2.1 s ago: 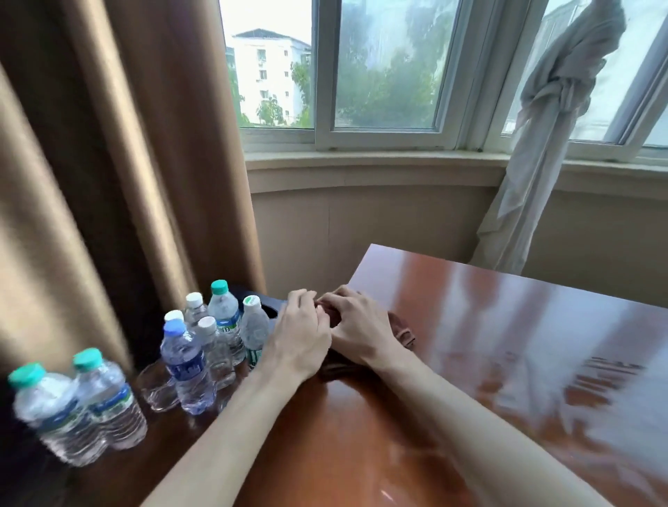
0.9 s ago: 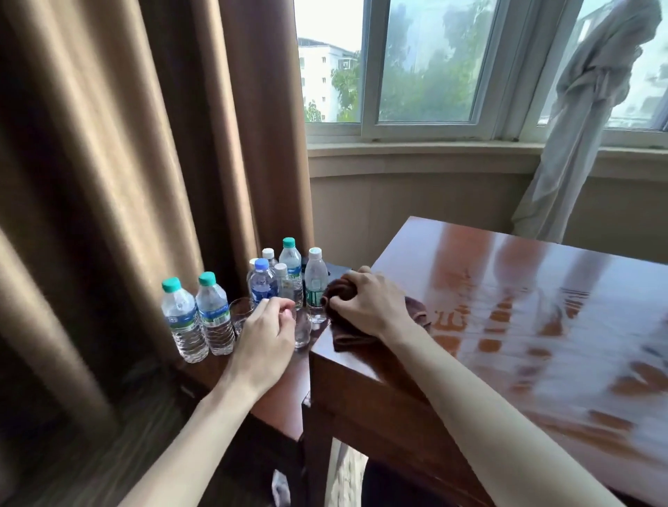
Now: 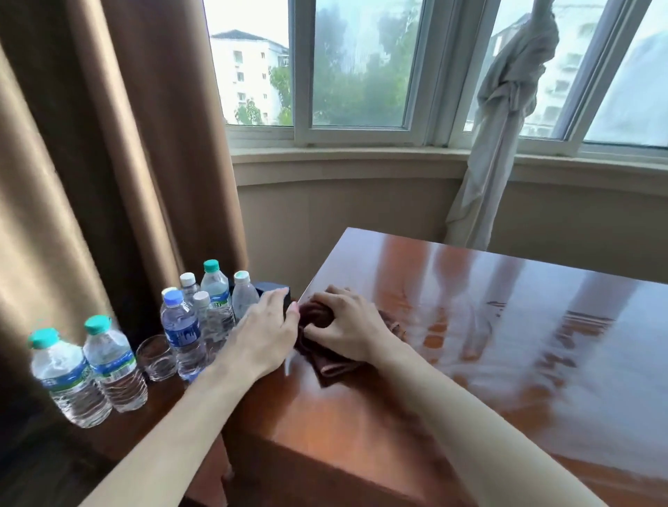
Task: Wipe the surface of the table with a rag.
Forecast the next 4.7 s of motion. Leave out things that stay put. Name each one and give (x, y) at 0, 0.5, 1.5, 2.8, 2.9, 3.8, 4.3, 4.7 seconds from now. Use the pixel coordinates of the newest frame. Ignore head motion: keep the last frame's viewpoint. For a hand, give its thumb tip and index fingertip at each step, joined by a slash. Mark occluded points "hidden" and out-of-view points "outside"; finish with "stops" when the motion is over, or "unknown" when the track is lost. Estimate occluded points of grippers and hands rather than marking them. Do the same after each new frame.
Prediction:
brown rag: (342, 340) (371, 238) (388, 268) (383, 252) (377, 241) (389, 272) (358, 241) (328, 309)
left hand: (294, 300)/(287, 284) (338, 269)/(331, 253) (341, 268)/(339, 264) (341, 268)/(335, 258) (342, 267)/(336, 255) (335, 266)/(331, 256) (339, 265)/(330, 249) (296, 258)/(296, 254)
right hand: (304, 327)/(306, 312) (350, 228)/(358, 227) (368, 256)/(368, 249) (366, 240)/(368, 236) (360, 230)/(364, 228) (371, 261)/(364, 250) (342, 233)/(342, 230) (292, 296)/(290, 286)

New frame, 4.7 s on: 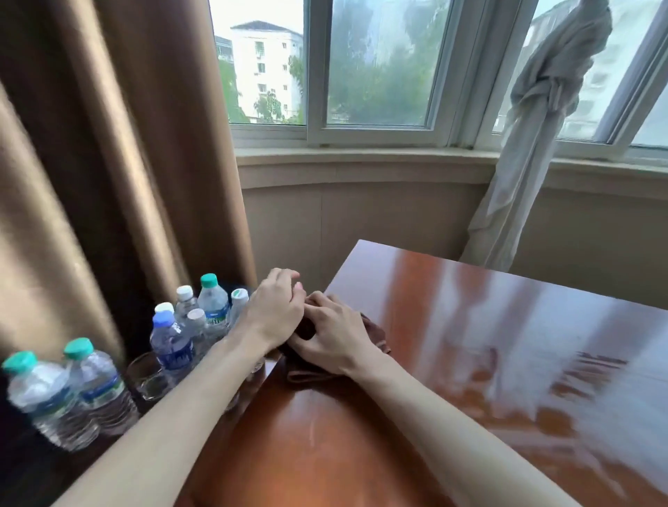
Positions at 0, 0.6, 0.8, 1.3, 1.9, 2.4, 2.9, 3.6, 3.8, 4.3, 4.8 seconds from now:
brown rag: (330, 347) (298, 432) (322, 417) (272, 438) (342, 455) (356, 422) (408, 271) (401, 372) (408, 327) (412, 266) (401, 370)
left hand: (296, 285)/(297, 278) (169, 440)/(193, 419) (205, 427)/(221, 424) (173, 421)/(195, 421) (247, 422)/(252, 389) (278, 393)/(270, 359) (352, 305)/(342, 283) (352, 308)/(342, 288) (353, 308)/(345, 286) (351, 304)/(347, 282) (346, 308)/(338, 285)
right hand: (288, 332)/(288, 316) (249, 425)/(263, 393) (278, 408)/(286, 376) (220, 422)/(243, 396) (298, 431)/(305, 391) (322, 406)/(325, 374) (390, 258)/(394, 257) (366, 353)/(370, 331) (389, 309)/(386, 294) (397, 255)/(400, 252) (377, 354)/(373, 332)

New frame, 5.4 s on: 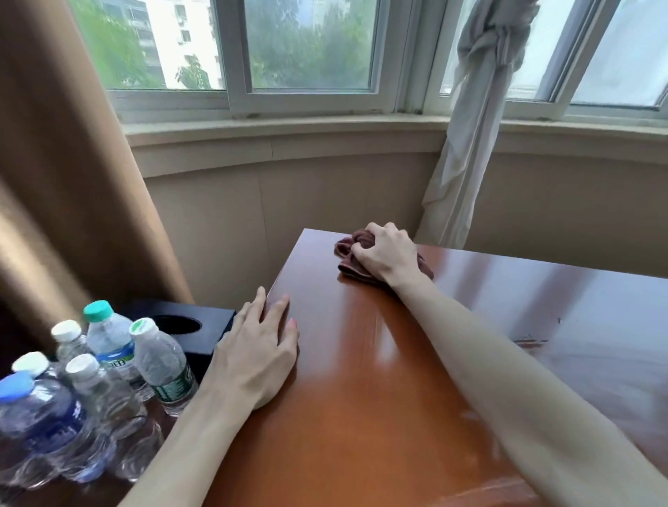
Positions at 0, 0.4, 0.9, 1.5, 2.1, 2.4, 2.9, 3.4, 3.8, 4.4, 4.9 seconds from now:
brown rag: (376, 259) (372, 393) (373, 253) (366, 398) (354, 244) (334, 337) (319, 258) (291, 305) outside outside outside
left hand: (291, 317)/(285, 289) (296, 325)/(294, 302) (297, 318)/(294, 289) (294, 320)/(285, 293) (295, 314)/(282, 282) (276, 306)/(262, 280) (273, 321)/(260, 294) (253, 312)/(245, 302) (130, 471)/(161, 418) outside outside
right hand: (356, 248)/(364, 244) (323, 380)/(332, 348) (352, 240)/(362, 239) (329, 387)/(329, 360) (335, 233)/(345, 230) (298, 329)/(300, 310) (301, 249)/(302, 241) (259, 293)/(265, 283) outside/(148, 500) outside outside/(164, 499)

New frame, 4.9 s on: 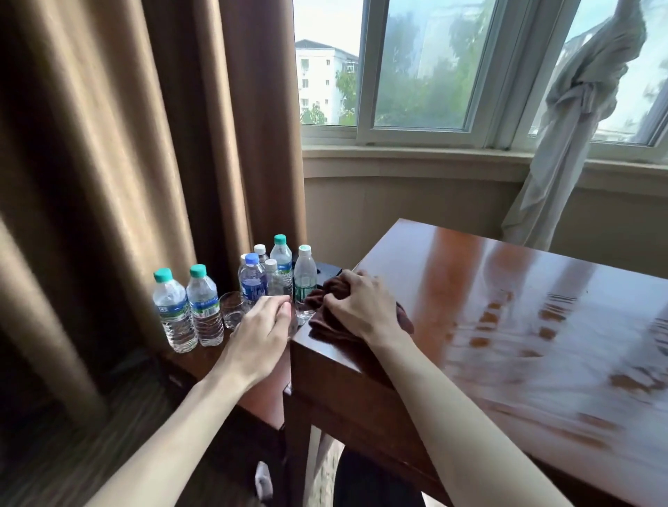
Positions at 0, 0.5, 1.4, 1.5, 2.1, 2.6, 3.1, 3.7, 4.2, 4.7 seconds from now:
brown rag: (353, 313) (391, 357) (457, 238) (454, 245) (450, 256) (453, 252) (449, 275) (417, 246) (453, 266) (448, 243)
left hand: (286, 303)/(291, 295) (329, 312)/(329, 298) (392, 259)/(381, 244) (390, 261)/(381, 247) (389, 259)/(381, 247) (387, 257)/(383, 244) (390, 260)/(385, 249) (393, 257)/(386, 244) stops
right hand: (328, 293)/(339, 289) (363, 341)/(365, 323) (445, 228)/(451, 228) (442, 234)/(448, 234) (440, 244)/(441, 240) (442, 239)/(451, 239) (434, 263)/(437, 243) (406, 237)/(408, 232) (441, 255)/(437, 244) (437, 236)/(436, 231)

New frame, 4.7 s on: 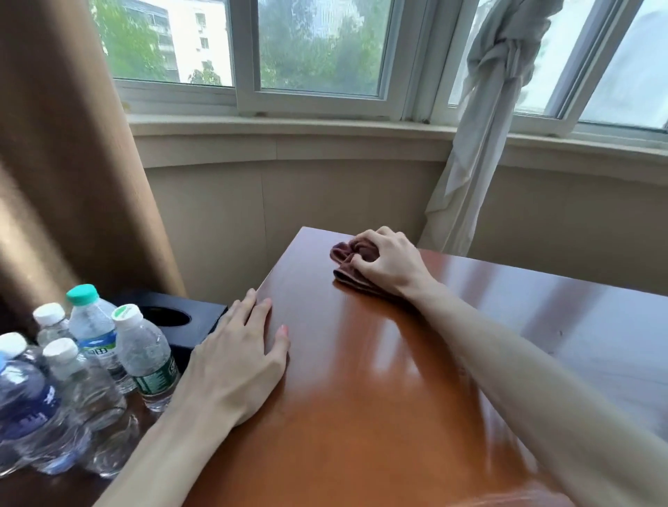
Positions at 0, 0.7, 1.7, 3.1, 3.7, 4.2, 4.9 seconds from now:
brown rag: (372, 268) (370, 256) outside outside (393, 302) (395, 294) (406, 273)
left hand: (283, 322)/(269, 290) (277, 318)/(267, 285) outside outside (282, 345)/(263, 307) (282, 340)/(263, 304) (288, 339)/(282, 302)
right hand: (356, 259)/(354, 248) (353, 244)/(362, 240) outside outside (371, 285)/(372, 268) (379, 279)/(382, 270) (389, 258)/(395, 252)

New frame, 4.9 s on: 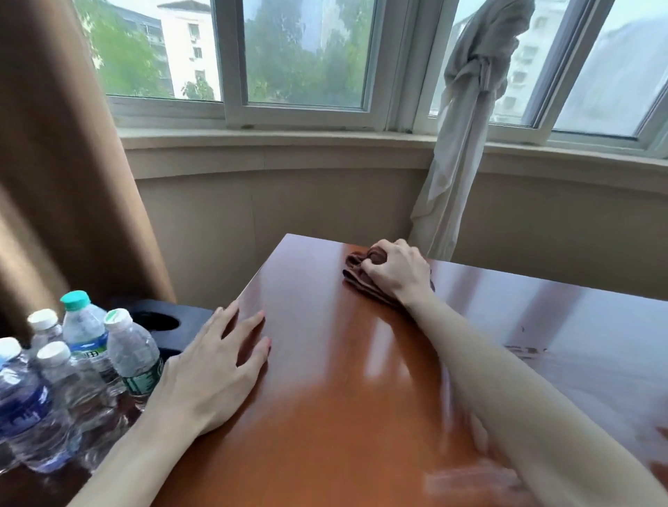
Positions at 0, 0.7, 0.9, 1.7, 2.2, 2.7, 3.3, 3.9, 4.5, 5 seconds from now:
brown rag: (382, 276) (328, 395) (338, 299) (246, 368) outside outside outside outside outside (390, 301)
left hand: (266, 337)/(263, 304) (258, 336)/(261, 311) (259, 333)/(261, 309) (194, 348)/(194, 339) outside outside outside outside/(109, 498) outside/(157, 442) (289, 318)/(277, 293)
right hand: (366, 262)/(372, 257) (300, 386)/(285, 357) (321, 286)/(322, 275) (203, 357)/(204, 335) outside (186, 506)/(202, 441) outside outside outside/(290, 460) (374, 289)/(373, 274)

